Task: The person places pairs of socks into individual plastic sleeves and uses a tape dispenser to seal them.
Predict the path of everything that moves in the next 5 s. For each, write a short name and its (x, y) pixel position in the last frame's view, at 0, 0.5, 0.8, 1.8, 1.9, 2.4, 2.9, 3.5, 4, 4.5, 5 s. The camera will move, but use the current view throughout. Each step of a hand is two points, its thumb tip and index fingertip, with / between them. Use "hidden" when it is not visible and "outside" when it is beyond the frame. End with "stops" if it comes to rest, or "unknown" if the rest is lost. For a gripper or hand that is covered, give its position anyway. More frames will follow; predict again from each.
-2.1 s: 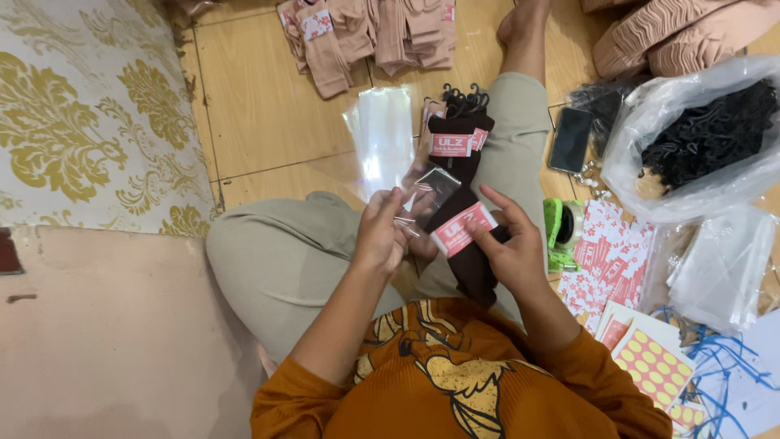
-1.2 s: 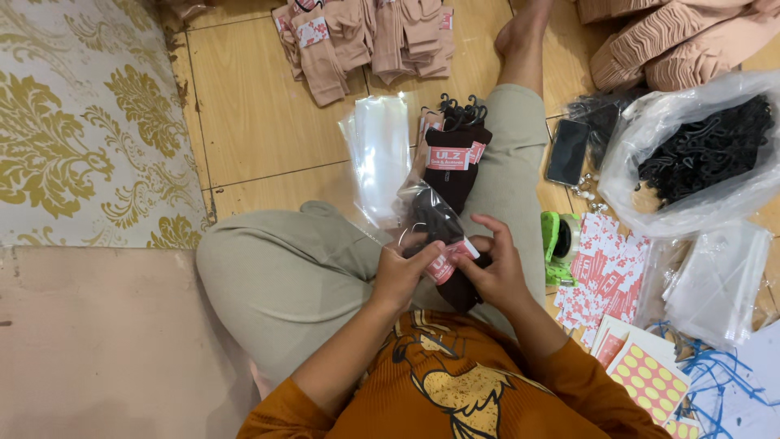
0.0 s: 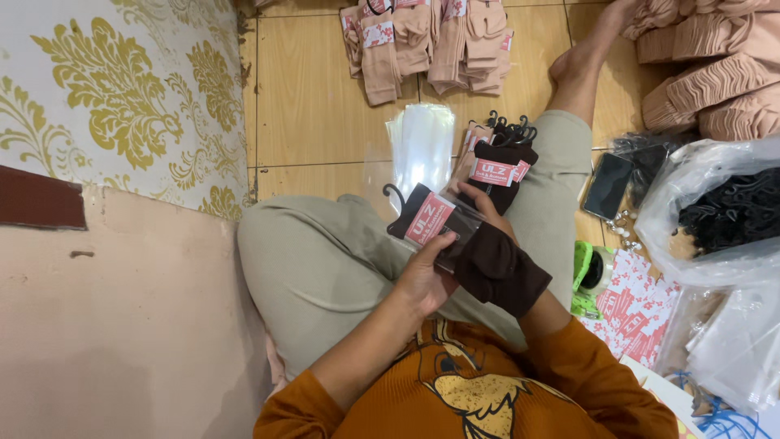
dark brown sock pair with pink label: (469, 248) (429, 217) (451, 245) (542, 305) (546, 318) (537, 318) (579, 249) (613, 277) (537, 273) (560, 266) (357, 143)
clear plastic sleeve: (448, 235) (429, 217) (448, 235) (542, 301) (544, 314) (537, 318) (579, 249) (612, 274) (534, 271) (557, 265) (357, 146)
left hand: (452, 234)/(463, 233) (407, 210)/(443, 216) (418, 208)/(459, 217) (536, 271)/(533, 265) (543, 278)/(537, 276) (520, 242)/(516, 241) (583, 263)/(565, 236) (568, 258)/(596, 267) (492, 252)/(504, 227) (529, 274)/(537, 239) (368, 185)/(348, 146)
right hand: (449, 237)/(460, 183) (450, 211)/(460, 169) (454, 256)/(475, 196) (586, 263)/(589, 249) (541, 244)/(548, 231) (527, 258)/(534, 246) (656, 287)/(631, 293) (609, 237)/(616, 251) (588, 300)/(589, 299) (614, 294)/(618, 283) (572, 322)/(617, 302)

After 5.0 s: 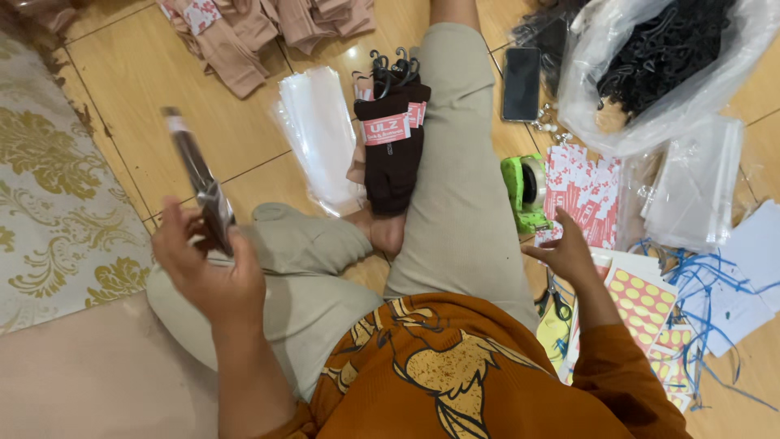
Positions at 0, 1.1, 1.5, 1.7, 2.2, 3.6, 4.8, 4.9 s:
dark brown sock pair with pink label: (201, 177) (200, 155) stops
dark brown sock pair with pink label: (389, 151) (400, 159) (391, 230) (398, 230) (406, 233) (419, 233) (504, 268) (487, 255)
clear plastic sleeve: (202, 180) (203, 155) stops
clear plastic sleeve: hidden (314, 135) (290, 135) (305, 174) (356, 193) (397, 226) (503, 269) (486, 256)
green tape dispenser: (526, 195) (518, 142) stops
left hand: (228, 223)/(162, 204) (313, 146)/(307, 146) (282, 151)/(303, 165) (309, 170)/(318, 179) (379, 196)/(375, 189) (370, 204)/(371, 200) (427, 185)/(426, 178) (443, 176)/(440, 165)
right hand: (522, 249)/(561, 209) (409, 148)/(423, 119) (401, 232)/(405, 211) (401, 207)/(402, 168) (410, 213)/(412, 181) (420, 222)/(409, 177) (564, 228)/(536, 232) (462, 202)/(455, 175)

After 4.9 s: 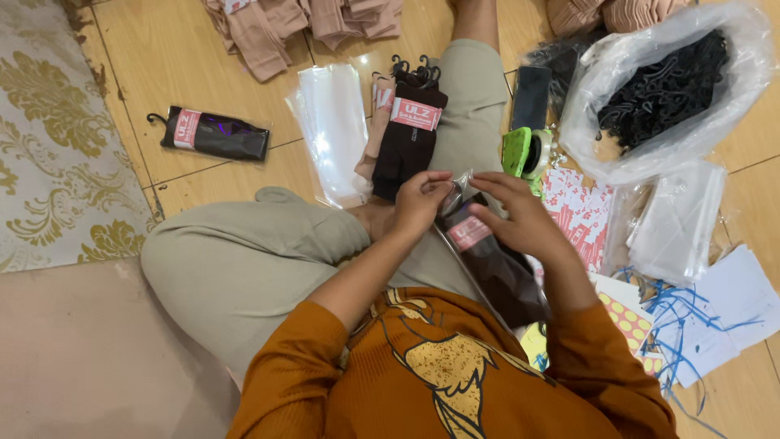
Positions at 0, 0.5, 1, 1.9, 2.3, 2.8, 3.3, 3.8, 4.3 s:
dark brown sock pair with pink label: (491, 261) (460, 227) (489, 212) (483, 241) (493, 232) (187, 121) (189, 92) stops
dark brown sock pair with pink label: (408, 138) (408, 138) (408, 138) (408, 138) (408, 138) (408, 137) (426, 132) (403, 217) (409, 235)
clear plastic sleeve: (491, 261) (460, 227) (488, 209) (481, 237) (490, 229) (191, 122) (192, 92) stops
clear plastic sleeve: hidden hidden hidden hidden hidden hidden (335, 129) (358, 166) (365, 184)
left hand: (453, 184)/(451, 173) (412, 167)/(413, 166) (493, 199)/(479, 175) (463, 216)/(481, 189) (470, 220)/(481, 184) (313, 155)/(306, 130) (319, 134)/(292, 132) (326, 146)/(336, 156) (341, 175)/(351, 184)
right hand: (473, 207)/(469, 181) (471, 208)/(481, 196) (519, 176)/(525, 156) (529, 185)/(530, 185) (520, 206)/(528, 173) (425, 142)/(437, 134) (444, 122)/(458, 100) (404, 205)/(411, 167) (414, 214)/(421, 176)

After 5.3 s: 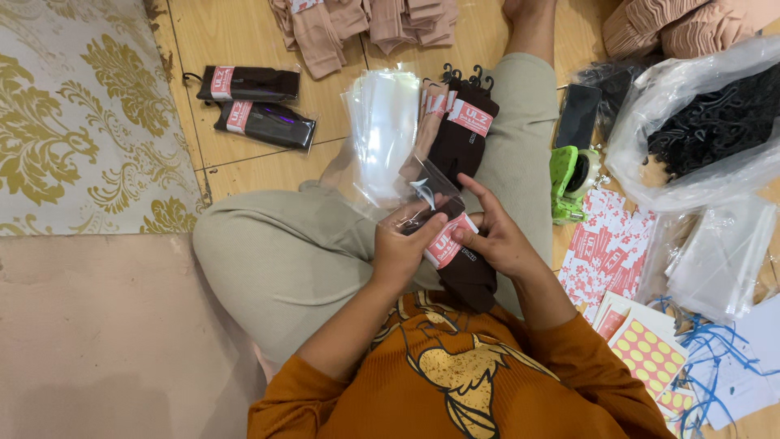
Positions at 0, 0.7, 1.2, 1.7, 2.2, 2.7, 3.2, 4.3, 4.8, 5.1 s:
dark brown sock pair with pink label: (453, 250) (467, 244) (458, 213) (508, 255) (510, 266) (519, 200) (531, 231) (532, 240) (294, 141) (262, 152)
clear plastic sleeve: (408, 198) (449, 229) (445, 200) (503, 249) (509, 267) (520, 202) (530, 226) (529, 238) (297, 141) (264, 152)
left hand: (447, 215)/(437, 201) (427, 199)/(434, 198) (413, 200)/(455, 193) (479, 198)/(475, 202) (484, 211)/(479, 187) (448, 143)/(443, 128) (515, 166)/(519, 162) (501, 227)/(518, 196) (376, 166)/(377, 137) (369, 135)/(368, 119)
right hand: (454, 235)/(465, 179) (461, 224)/(456, 187) (454, 205)/(476, 142) (566, 224)/(552, 232) (496, 205)/(510, 206) (596, 221)/(584, 236) (562, 163)/(548, 165) (571, 213)/(569, 203) (489, 150)/(494, 136) (472, 119)/(486, 121)

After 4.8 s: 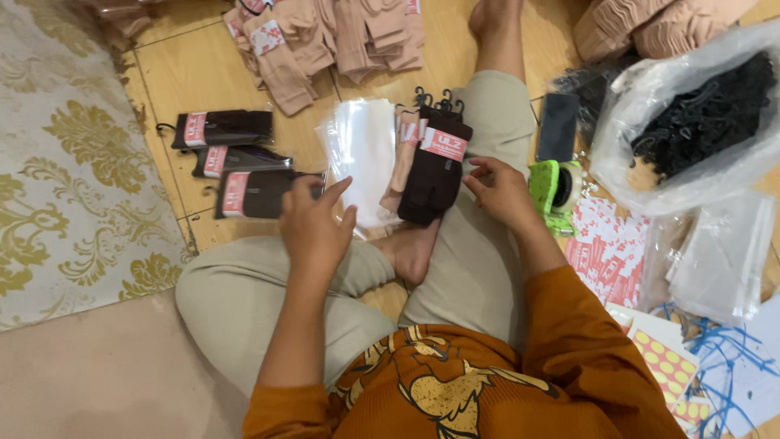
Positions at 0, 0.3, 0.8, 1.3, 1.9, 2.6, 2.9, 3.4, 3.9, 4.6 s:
dark brown sock pair with pink label: (266, 195) (242, 201) stops
dark brown sock pair with pink label: (434, 167) (432, 165) (422, 240) (435, 273) (421, 278) (431, 286) (450, 287) (432, 253) (457, 310) (502, 306)
clear plastic sleeve: (268, 195) (244, 201) stops
clear plastic sleeve: hidden (363, 159) (361, 164) (392, 227) (386, 221) (388, 238) (421, 261) (410, 235) (456, 302) (502, 306)
left hand: (350, 211)/(348, 183) (346, 172)/(345, 156) (345, 163)/(352, 180) (382, 214)/(388, 221) (422, 239)/(418, 229) (435, 254)/(425, 244) (408, 240)/(405, 243) (383, 243)/(413, 226) (419, 239)/(439, 238) (480, 257)/(475, 240)
right hand: (465, 180)/(470, 165) (447, 148)/(462, 147) (435, 231)/(446, 197) (437, 253)/(444, 207) (431, 244)/(424, 248) (441, 267)/(459, 227) (465, 258)/(454, 230) (431, 234)/(447, 174) (495, 348)/(513, 295) (475, 246)/(493, 253)

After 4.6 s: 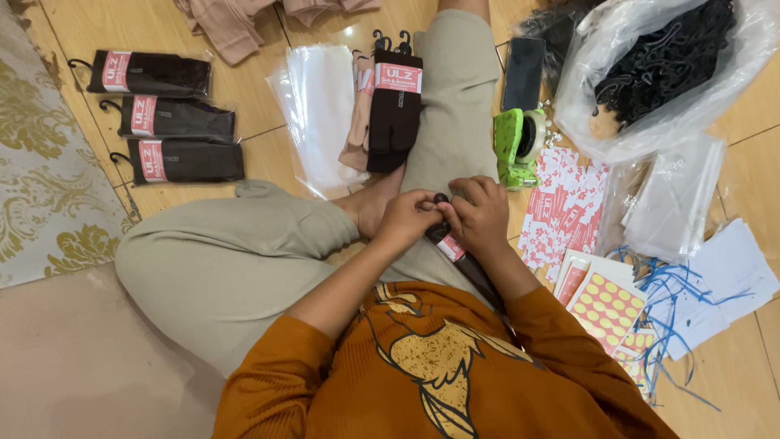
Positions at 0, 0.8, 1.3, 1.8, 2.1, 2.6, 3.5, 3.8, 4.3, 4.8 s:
dark brown sock pair with pink label: (466, 262) (462, 223) (506, 220) (466, 242) (485, 237) (131, 128) (88, 154) stops
dark brown sock pair with pink label: (394, 107) (394, 107) (394, 107) (394, 107) (394, 107) (393, 115) (379, 218) (378, 228) (421, 216) (396, 194)
clear plastic sleeve: (466, 262) (462, 213) (505, 213) (464, 238) (481, 234) (136, 128) (91, 153) stops
clear plastic sleeve: hidden hidden hidden hidden hidden (319, 118) (318, 149) (344, 186) (377, 192) (372, 176)
left hand: (445, 215)/(439, 198) (455, 161)/(447, 156) (468, 208)/(459, 220) (425, 216)/(449, 192) (451, 226)/(464, 190) (286, 148)/(286, 133) (279, 122)/(306, 137) (319, 163)/(327, 172) (352, 171)/(351, 172) (346, 175)/(385, 176)
right hand: (438, 202)/(457, 209) (489, 155)/(480, 164) (512, 175)/(522, 192) (527, 193)/(526, 194) (502, 204)/(508, 169) (412, 110)/(427, 100) (381, 227)/(382, 219) (382, 208)/(397, 152) (444, 178)/(429, 158) (398, 156)/(395, 113)

